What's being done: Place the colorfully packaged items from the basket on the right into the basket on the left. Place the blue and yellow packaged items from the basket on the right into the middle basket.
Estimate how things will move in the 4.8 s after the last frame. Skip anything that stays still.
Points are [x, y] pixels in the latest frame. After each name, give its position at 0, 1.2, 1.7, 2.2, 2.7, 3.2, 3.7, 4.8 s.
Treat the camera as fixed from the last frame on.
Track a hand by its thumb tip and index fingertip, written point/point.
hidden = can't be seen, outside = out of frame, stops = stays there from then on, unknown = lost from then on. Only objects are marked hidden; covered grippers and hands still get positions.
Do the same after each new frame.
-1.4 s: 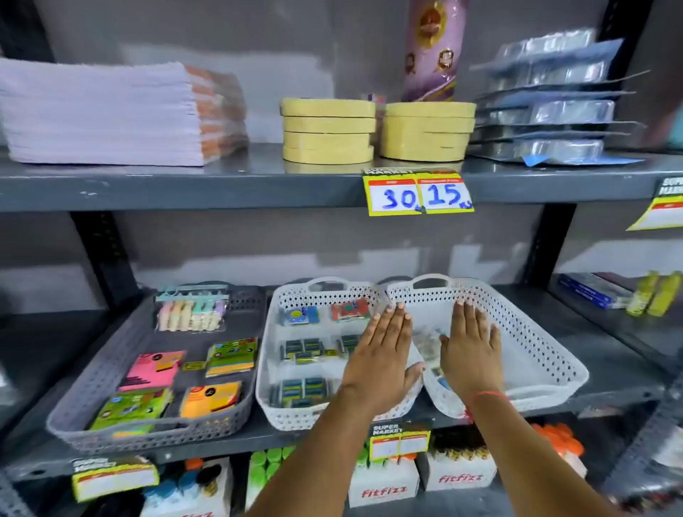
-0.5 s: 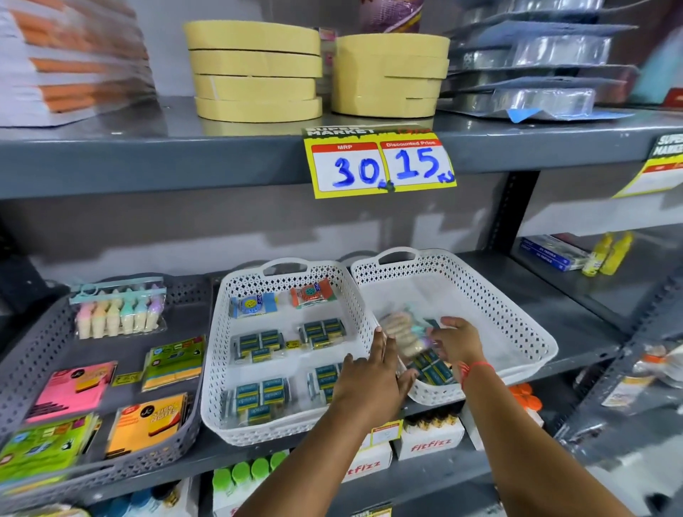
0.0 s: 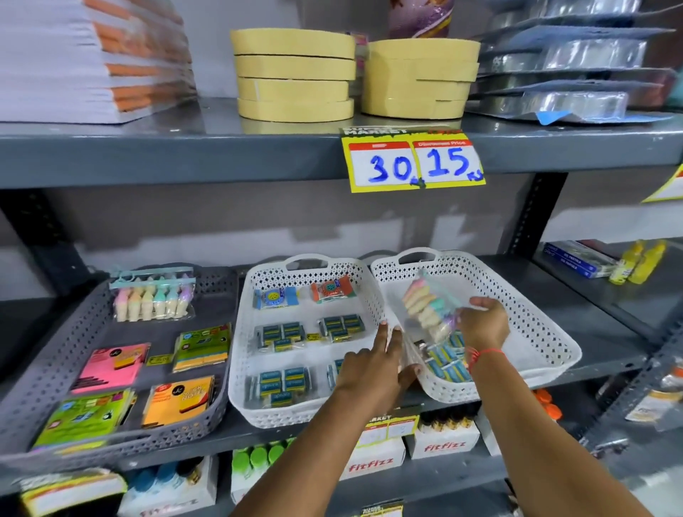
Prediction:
pastel highlighter pack: [429, 308] [171, 307] [148, 306] [159, 302] [138, 319] stops
blue and yellow eraser pack: [450, 364] [450, 364] [450, 364] [450, 364] [450, 364] [450, 364] [438, 341] [320, 287]
left hand: [416, 365]/[399, 324] [145, 392]/[125, 359] [146, 399]/[127, 358] [165, 401]/[150, 354] [170, 389]/[149, 349] [362, 379]/[347, 331] [394, 389]/[379, 338] [307, 402]/[283, 333]
right hand: [463, 318]/[469, 302] [230, 305]/[225, 296] [194, 293]/[192, 291] [198, 297]/[206, 279] [220, 275]/[219, 269] [367, 284]/[361, 274] [427, 336]/[445, 329] [335, 286]/[334, 275]

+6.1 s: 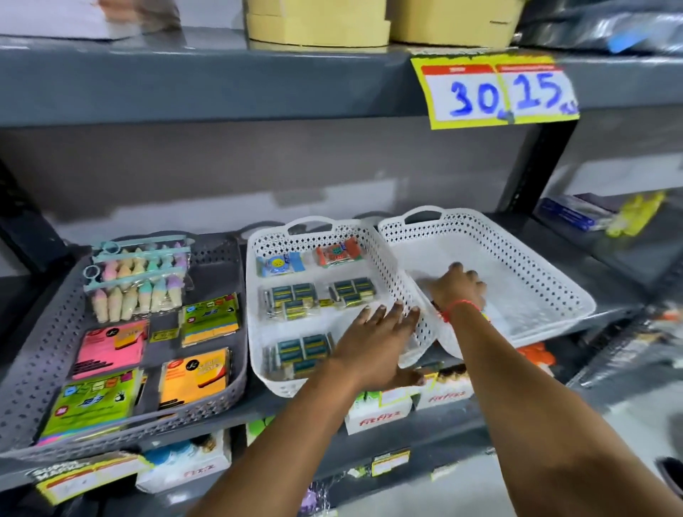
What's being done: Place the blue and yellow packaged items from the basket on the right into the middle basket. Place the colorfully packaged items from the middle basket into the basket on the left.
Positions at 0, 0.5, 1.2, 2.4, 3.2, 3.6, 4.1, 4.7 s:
blue and yellow eraser pack: hidden [450, 291] [352, 288] stops
striped red, black and yellow sticky note pack: [450, 315] [450, 315] [450, 315] [461, 319] [305, 231] [74, 293] [18, 362] [52, 350]
left hand: [417, 365]/[418, 301] [413, 362]/[411, 311] [367, 370]/[358, 321] [370, 371]/[357, 335] [315, 375]/[282, 310] [137, 391]/[97, 341] [114, 394]/[78, 349] [113, 388]/[82, 353]
right hand: [434, 283]/[454, 272] [451, 296]/[473, 290] [362, 304]/[352, 270] [442, 308]/[466, 303] [310, 249]/[340, 219] [124, 314]/[144, 273] [100, 334]/[116, 300] [101, 346]/[108, 328]

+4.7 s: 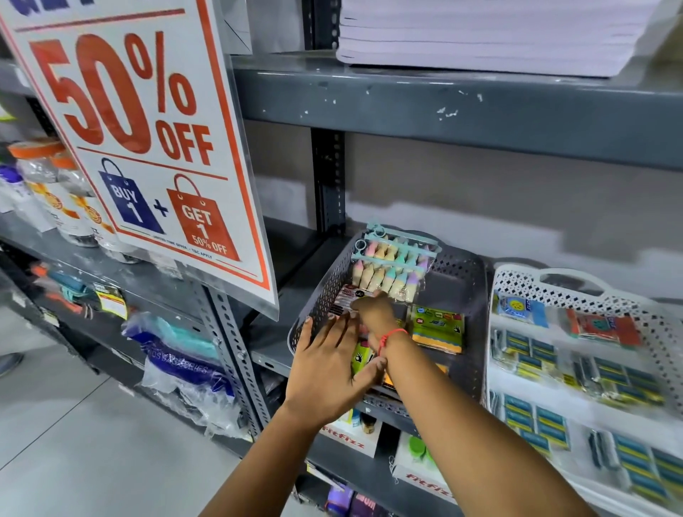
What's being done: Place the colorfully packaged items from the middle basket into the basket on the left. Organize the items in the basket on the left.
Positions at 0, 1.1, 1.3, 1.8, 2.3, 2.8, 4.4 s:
left hand: [381, 355]/[357, 311] [380, 358]/[357, 307] [381, 358]/[357, 309] [386, 358]/[357, 311] [326, 266]/[341, 285] [319, 282]/[337, 290] [406, 287]/[410, 299]
right hand: [356, 308]/[362, 295] [406, 290]/[413, 278] [404, 287]/[416, 282] [406, 284]/[409, 288] [370, 309]/[372, 307] [378, 310]/[376, 309] [439, 311]/[432, 318]

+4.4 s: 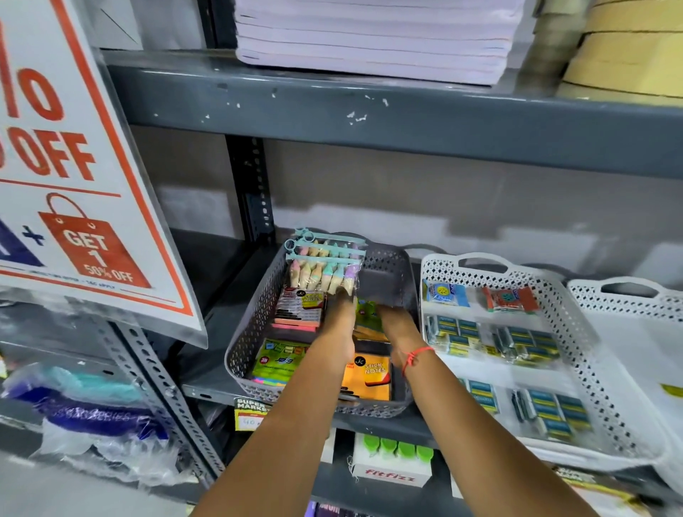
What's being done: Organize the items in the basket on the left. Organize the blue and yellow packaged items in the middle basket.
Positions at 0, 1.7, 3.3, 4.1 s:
blue and yellow eraser pack: [526, 344] [526, 344] [554, 348] [558, 353]
left hand: [342, 289]/[348, 300] [247, 300]/[270, 305] [513, 305]/[501, 333] [549, 342]/[512, 355]
right hand: [376, 307]/[371, 314] [315, 311]/[301, 314] [565, 333]/[575, 341] [568, 363]/[545, 360]

